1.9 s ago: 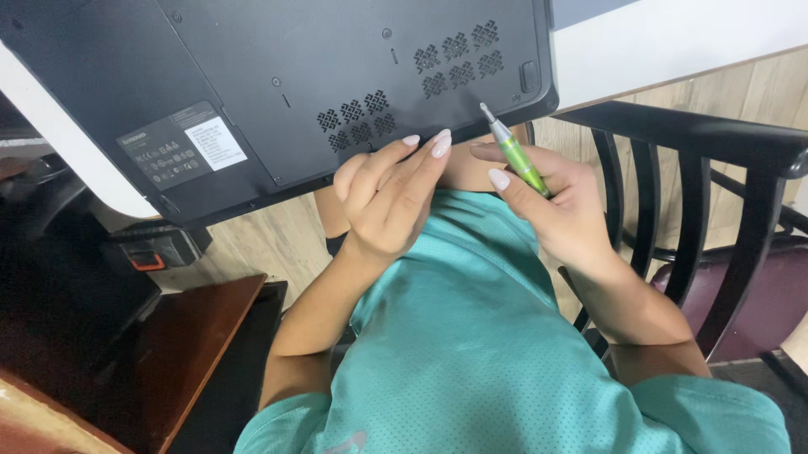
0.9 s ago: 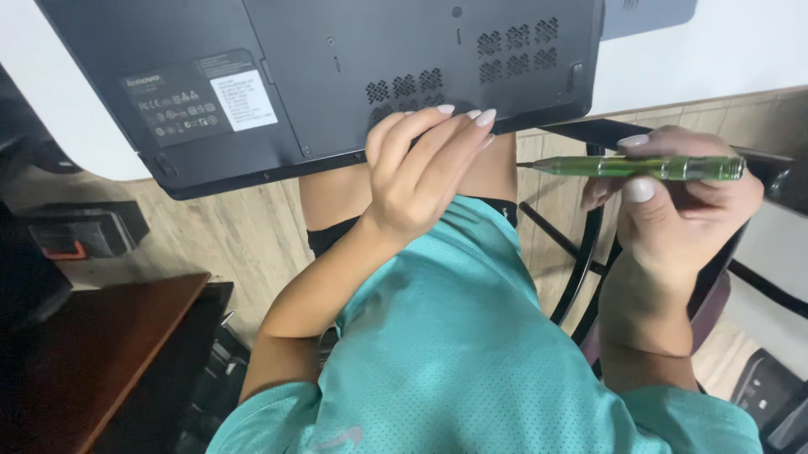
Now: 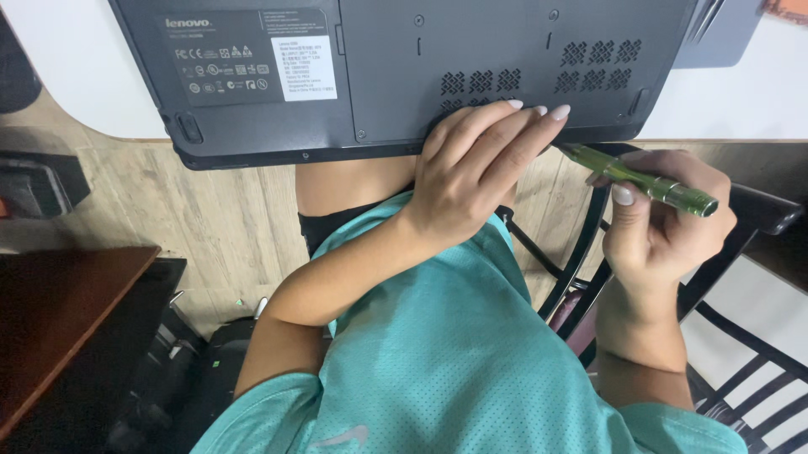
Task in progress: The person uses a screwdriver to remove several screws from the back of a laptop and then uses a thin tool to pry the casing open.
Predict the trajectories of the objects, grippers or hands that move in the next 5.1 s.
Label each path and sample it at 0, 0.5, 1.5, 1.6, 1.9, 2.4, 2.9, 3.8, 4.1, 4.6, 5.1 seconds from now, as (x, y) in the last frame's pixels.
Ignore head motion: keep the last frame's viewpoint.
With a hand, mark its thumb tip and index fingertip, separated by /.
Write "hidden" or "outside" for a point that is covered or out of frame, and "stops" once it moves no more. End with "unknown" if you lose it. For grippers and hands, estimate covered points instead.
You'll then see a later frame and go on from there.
green precision screwdriver: (635, 178) (627, 177) (631, 173) (636, 169) (639, 169) (618, 181) (629, 179) (618, 180) (626, 165) (628, 173) (595, 160)
left hand: (533, 136)/(557, 115) (532, 138)/(558, 116) (536, 144)/(557, 117) (536, 146)/(556, 116) (544, 135)/(549, 140) (562, 156)/(557, 133) (585, 160)/(584, 137) (596, 161)/(593, 159) (621, 172)/(616, 140) (604, 152)/(616, 160) (604, 163)/(598, 149)
right hand: (628, 180)/(644, 163) (600, 166)/(632, 155) (565, 165)/(611, 151) (561, 152)/(622, 148) (563, 151)/(614, 154) (604, 200)/(646, 170) (618, 184)/(635, 169) (619, 205)/(631, 166) (599, 185)/(685, 166) (591, 183)/(643, 178) (599, 171)/(653, 173)

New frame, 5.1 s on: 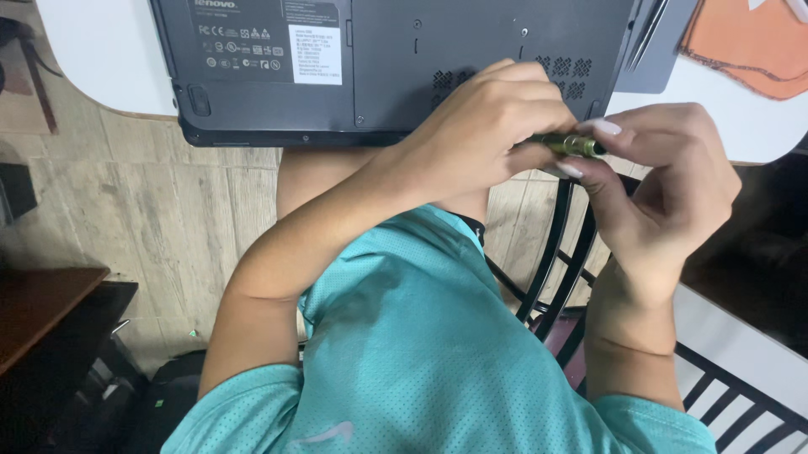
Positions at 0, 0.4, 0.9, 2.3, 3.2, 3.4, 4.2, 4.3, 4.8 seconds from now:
green precision screwdriver: (562, 143) (575, 148) (566, 146) (570, 147) (586, 145) (570, 151) (556, 140) (575, 160) (570, 150)
left hand: (568, 151)/(563, 138) (569, 173)/(569, 131) (570, 175)/(585, 137) (564, 170)/(573, 139) (560, 136)/(552, 143) (535, 129)/(538, 153) (558, 148)/(552, 140) (571, 159)/(549, 151) (569, 159)/(556, 140)
right hand: (566, 145)/(609, 144) (589, 144)/(613, 149) (589, 146)/(599, 151) (583, 168)/(622, 130) (581, 170)/(607, 115) (591, 145)/(595, 139) (565, 153)/(570, 132) (569, 189)/(581, 139) (570, 162)/(610, 139)

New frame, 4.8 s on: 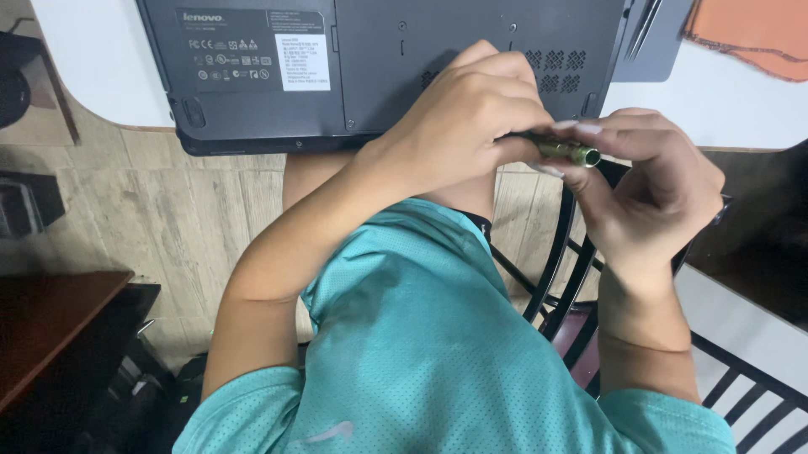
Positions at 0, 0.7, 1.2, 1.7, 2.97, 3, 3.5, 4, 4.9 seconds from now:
green precision screwdriver: (555, 148) (562, 155) (543, 149) (551, 150) (540, 147) (540, 149) (537, 150) (547, 147) (547, 151)
left hand: (556, 156)/(543, 137) (558, 159)/(529, 148) (538, 156)/(554, 125) (541, 146)/(532, 142) (458, 200)/(464, 195) (462, 199)/(468, 194) (477, 210)/(481, 212) (467, 196)/(473, 199) (455, 180)/(463, 180)
right hand: (554, 160)/(593, 135) (552, 172)/(580, 142) (545, 159)/(566, 166) (571, 152)/(559, 131) (558, 165)/(575, 153) (546, 167)/(582, 156) (612, 164)/(566, 141) (565, 167)/(589, 147) (562, 169)/(571, 157)

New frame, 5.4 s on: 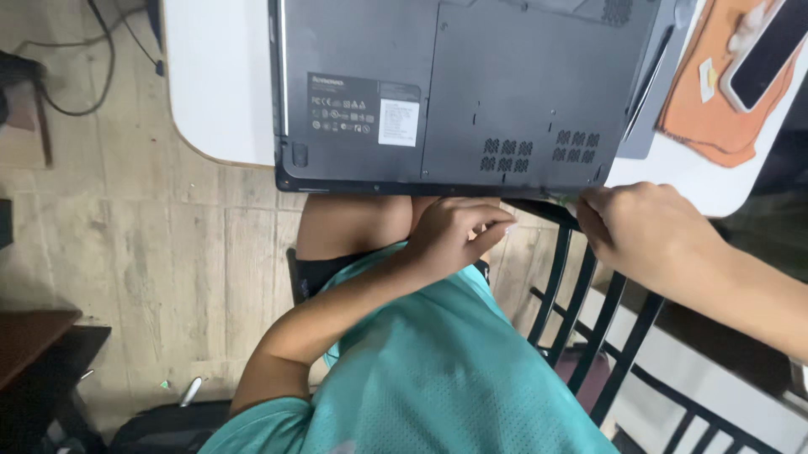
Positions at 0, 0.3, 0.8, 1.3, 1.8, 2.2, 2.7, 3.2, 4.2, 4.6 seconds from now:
green precision screwdriver: (574, 206) (608, 213) (631, 207) (674, 154) (668, 151) (678, 148) (677, 170) (668, 183) (577, 233) (588, 276)
left hand: (509, 223)/(515, 223) (515, 244)/(512, 240) outside outside outside outside (507, 241)/(505, 234) (514, 238)/(512, 237) (501, 211)/(500, 220) (482, 203)/(481, 204)
right hand: (584, 210)/(607, 223) (619, 223)/(616, 210) (642, 212)/(613, 194) (679, 165)/(663, 143) (671, 163)/(661, 142) (685, 159)/(662, 139) (684, 181)/(668, 157) (676, 191)/(660, 169) (585, 238)/(573, 227) (586, 280)/(575, 264)

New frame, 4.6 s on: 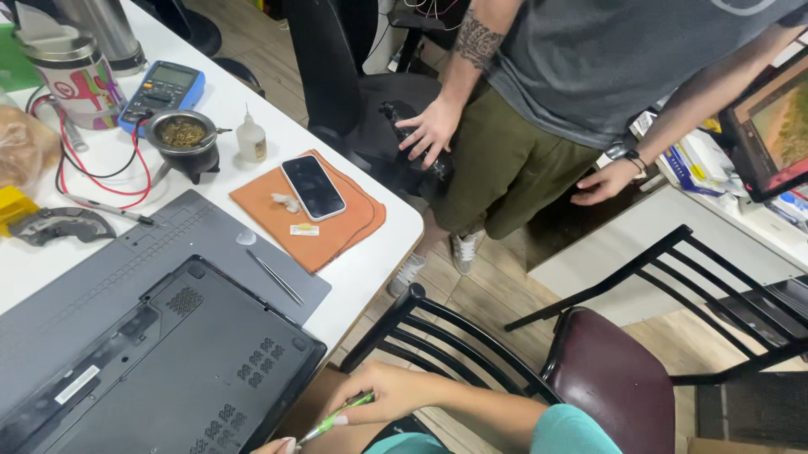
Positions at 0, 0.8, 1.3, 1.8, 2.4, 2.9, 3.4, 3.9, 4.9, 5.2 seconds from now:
green precision screwdriver: (338, 415) (313, 442) outside outside outside outside (361, 403) (356, 374) (380, 329) (378, 326)
left hand: (296, 425)/(300, 425) outside outside outside outside outside (319, 435)/(316, 435) (344, 409)/(339, 406) (331, 376)/(321, 370) (329, 367)/(322, 362)
right hand: (336, 422)/(324, 421) (315, 444)/(304, 445) outside outside outside outside/(367, 450) (369, 406)/(357, 403) (353, 375)/(347, 371) (389, 315)/(376, 324) (387, 312)/(375, 319)

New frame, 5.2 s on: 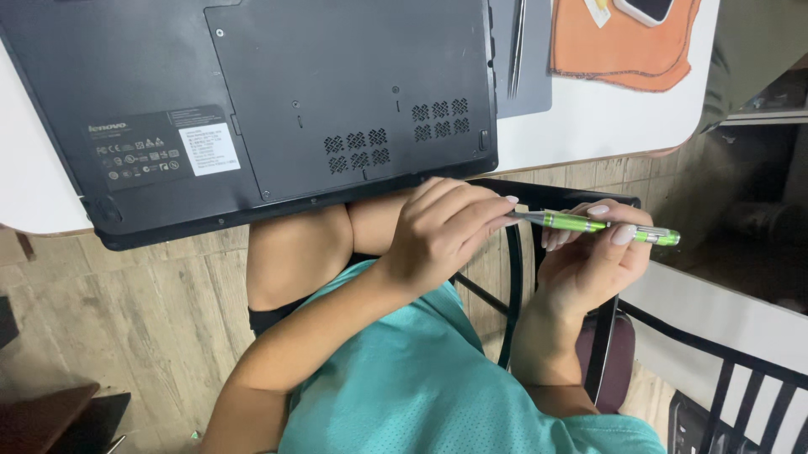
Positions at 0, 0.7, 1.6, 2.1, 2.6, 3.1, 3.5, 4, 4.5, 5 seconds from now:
green precision screwdriver: (593, 226) (557, 183) (564, 185) (563, 177) (562, 173) (576, 180) (557, 194) (569, 226) (523, 201) (539, 159)
left hand: (511, 214)/(514, 204) (502, 164)/(498, 165) (498, 160)/(497, 158) (504, 164)/(501, 156) (501, 166)/(500, 159) (514, 173)/(519, 172) (501, 204)/(502, 188) (466, 203)/(465, 187) (444, 195)/(457, 192) (430, 233)/(423, 228)
right hand: (630, 228)/(596, 213) (565, 177)/(550, 168) (584, 180)/(566, 177) (582, 171)/(562, 165) (582, 168)/(560, 162) (601, 178)/(570, 170) (585, 192)/(555, 185) (593, 201)/(562, 205) (480, 202)/(474, 181) (495, 158)/(503, 153)

